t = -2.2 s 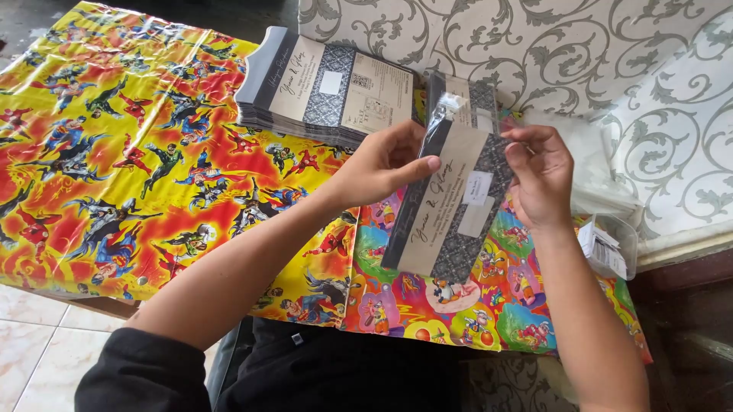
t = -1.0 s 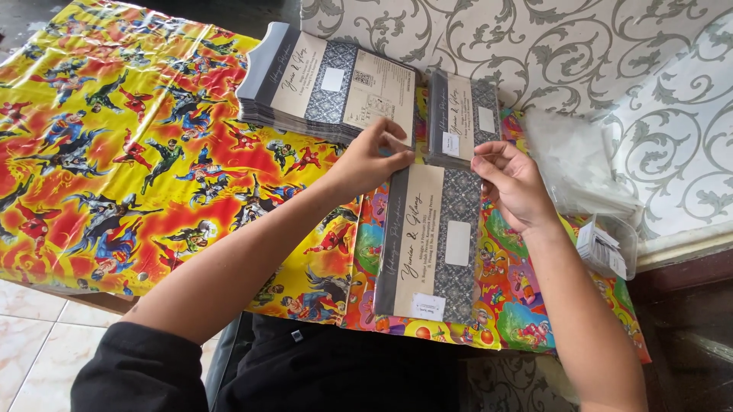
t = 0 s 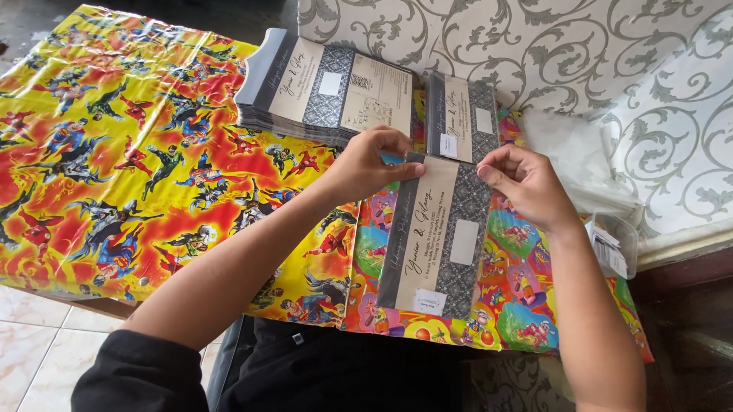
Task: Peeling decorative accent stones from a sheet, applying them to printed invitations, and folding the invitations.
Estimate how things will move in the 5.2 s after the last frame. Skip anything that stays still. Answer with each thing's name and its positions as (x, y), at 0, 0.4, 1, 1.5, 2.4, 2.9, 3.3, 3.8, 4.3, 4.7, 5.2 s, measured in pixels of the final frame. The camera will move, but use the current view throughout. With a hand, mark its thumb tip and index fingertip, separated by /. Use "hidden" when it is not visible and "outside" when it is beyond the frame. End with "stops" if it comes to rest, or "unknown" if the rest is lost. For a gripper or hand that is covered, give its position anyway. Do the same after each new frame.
folded invitation in clear sleeve: (435, 236) (432, 237) (441, 232) (445, 232) (453, 230) (442, 211) (440, 210) (444, 212) (455, 208) (452, 203) (439, 136)
left hand: (422, 167)/(410, 159) (420, 170)/(414, 159) (417, 162)/(410, 176) (416, 164)/(408, 179) (426, 175)/(425, 161) (415, 153)/(412, 139) (411, 151)/(411, 132) (418, 155)/(417, 133) (412, 146)/(411, 140) (406, 145)/(405, 138) (374, 111)/(374, 106)
right hand: (478, 169)/(479, 167) (475, 170)/(476, 172) (484, 160)/(478, 173) (489, 151)/(488, 173) (484, 154)/(482, 153) (497, 146)/(493, 141) (493, 150)/(491, 167) (491, 149)/(491, 163) (502, 144)/(501, 156) (526, 134)/(513, 145) (487, 180)/(487, 177)

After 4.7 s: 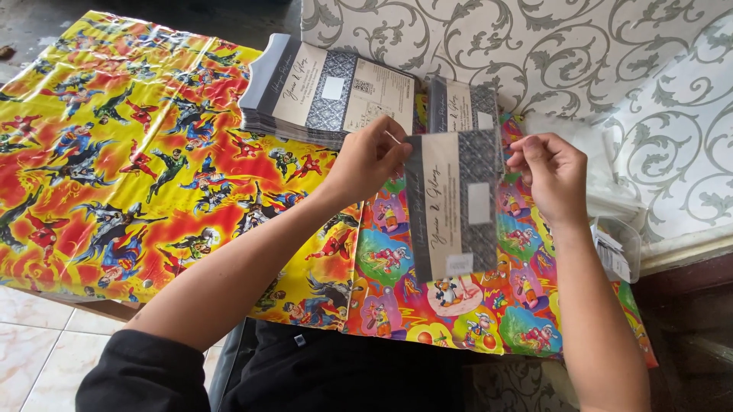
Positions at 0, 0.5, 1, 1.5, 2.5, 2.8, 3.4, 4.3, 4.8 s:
folded invitation in clear sleeve: (452, 206) (440, 140) (445, 140) (437, 125) (464, 120) stops
beige and navy printed invitation: (330, 88) (330, 88) (330, 88) (330, 88) (327, 86) (328, 82) (443, 129) (430, 242) (426, 217)
left hand: (407, 149)/(406, 142) (375, 115)/(375, 110) (369, 123)/(369, 117) (362, 110)/(361, 102) (357, 140)/(357, 125) (347, 99)/(351, 94) (373, 111)/(383, 105) (415, 204)/(413, 197) (398, 183)/(392, 178)
right hand: (526, 138)/(513, 148) (487, 183)/(487, 181) (493, 171)/(502, 160) (498, 158)/(496, 149) (480, 167)/(488, 156) (481, 164)/(487, 155) (500, 150)/(507, 122) (422, 204)/(426, 200) (520, 160)/(522, 161)

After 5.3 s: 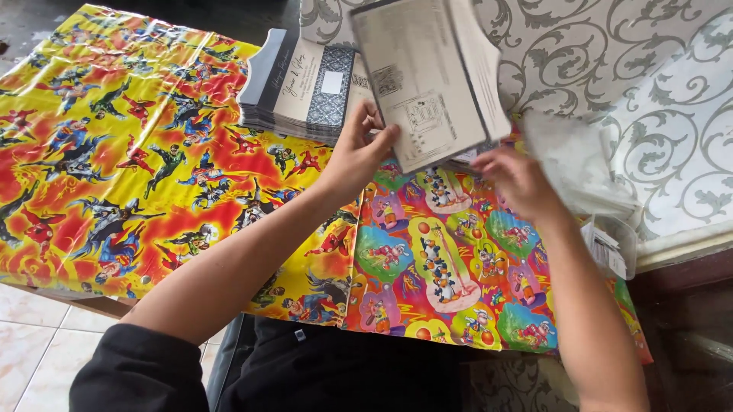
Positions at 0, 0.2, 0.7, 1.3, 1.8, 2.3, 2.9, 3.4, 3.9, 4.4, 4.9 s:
beige and navy printed invitation: (426, 80) (435, 93) (447, 154) (433, 211) (434, 207) (435, 214) (434, 217) (435, 227) stops
left hand: (399, 123)/(387, 124) (426, 169)/(427, 153) (411, 170)/(399, 149) (410, 228)/(389, 167) (402, 252)/(401, 198) (396, 253)/(401, 197) (409, 231)/(401, 202) (404, 230)/(407, 194) (402, 230)/(394, 192) (405, 229)/(389, 184) (399, 199)/(397, 178)
right hand: (484, 165)/(475, 164) (468, 163)/(456, 162) (493, 147)/(542, 109) (423, 234)/(432, 216) (402, 253)/(412, 223) (494, 276)/(491, 228) (446, 207)/(456, 170) (419, 210)/(422, 190) (493, 211)/(491, 229) (481, 189)/(487, 201) (448, 202)/(457, 193)

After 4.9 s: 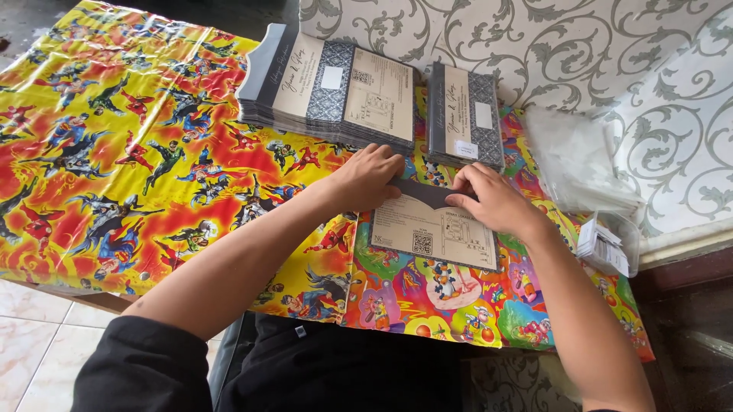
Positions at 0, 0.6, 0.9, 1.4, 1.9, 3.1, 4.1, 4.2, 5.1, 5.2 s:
beige and navy printed invitation: (434, 223) (435, 222) (435, 221) (433, 223) (452, 231) stops
clear plastic sleeve: hidden hidden hidden hidden hidden (521, 105) (459, 141) (459, 145) (411, 198) (404, 199)
left hand: (398, 196)/(396, 175) (399, 192)/(397, 186) (394, 194)/(388, 184) (388, 190)/(385, 184) (394, 149)/(394, 133) (431, 181)/(413, 115) (417, 145)/(398, 117) (415, 146)/(416, 130) (390, 186)/(396, 181) (403, 212)/(412, 191)
right hand: (448, 199)/(457, 189) (439, 194)/(449, 193) (467, 198)/(476, 201) (476, 208)/(482, 207) (493, 215)/(496, 208) (532, 172)/(524, 171) (531, 128)/(517, 126) (542, 126)/(519, 124) (429, 214)/(430, 200) (431, 206)/(431, 192)

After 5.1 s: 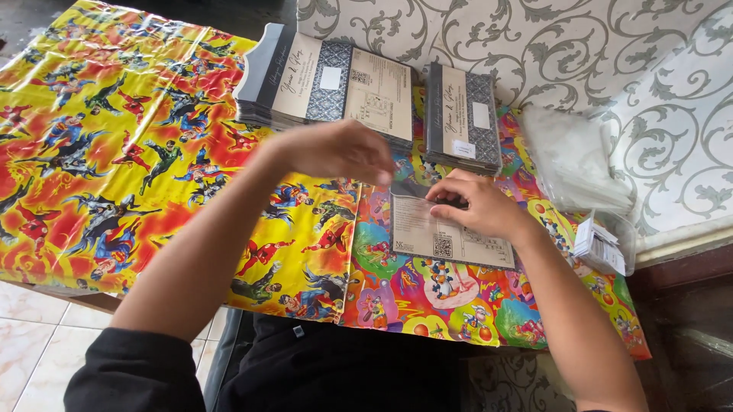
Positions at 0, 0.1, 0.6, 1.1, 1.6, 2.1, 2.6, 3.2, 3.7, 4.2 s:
beige and navy printed invitation: (451, 228) (450, 227) (491, 240) (505, 272) stops
left hand: (389, 185)/(395, 180) (402, 211)/(411, 190) (411, 219)/(411, 198) (398, 235)/(408, 195) (397, 236)/(404, 200) (401, 233)/(406, 207) (403, 231)/(414, 207) (408, 229)/(410, 211) (390, 237)/(422, 208) (399, 245)/(420, 210)
right hand: (429, 212)/(429, 198) (430, 205)/(430, 191) (454, 196)/(448, 189) (426, 220)/(417, 209) (416, 232)/(408, 221) (414, 228)/(406, 219) (417, 235)/(415, 237) (441, 196)/(420, 187) (428, 196)/(415, 183) (441, 194)/(441, 195)

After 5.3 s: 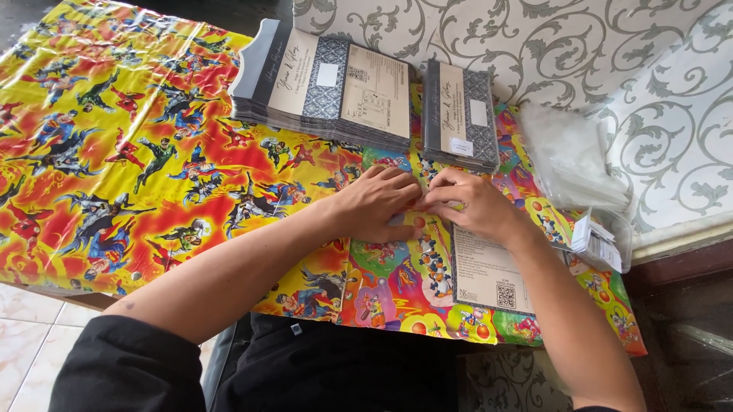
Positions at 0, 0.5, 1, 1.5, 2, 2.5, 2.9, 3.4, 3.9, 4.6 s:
beige and navy printed invitation: (508, 270) (508, 270) (511, 285) (511, 289) (495, 271) (482, 253) (475, 245) (475, 237) (470, 234) (464, 231)
clear plastic sleeve: (403, 208) (403, 208) (403, 210) (402, 209) (402, 209) (401, 214) (398, 217) stops
left hand: (420, 236)/(413, 201) (422, 230)/(423, 191) (429, 226)/(421, 199) (412, 244)/(416, 196) (401, 240)/(407, 197) (403, 251)/(421, 205) (405, 257)/(424, 204) (408, 259)/(429, 199) (411, 265)/(431, 194) (418, 265)/(431, 195)
right hand: (426, 211)/(422, 206) (427, 204)/(432, 175) (488, 248)/(492, 228) (481, 260)/(480, 243) (480, 257)/(486, 231) (463, 219)/(473, 216) (455, 203)/(453, 207) (459, 197)/(453, 196) (458, 192)/(454, 190) (451, 191)/(447, 189)

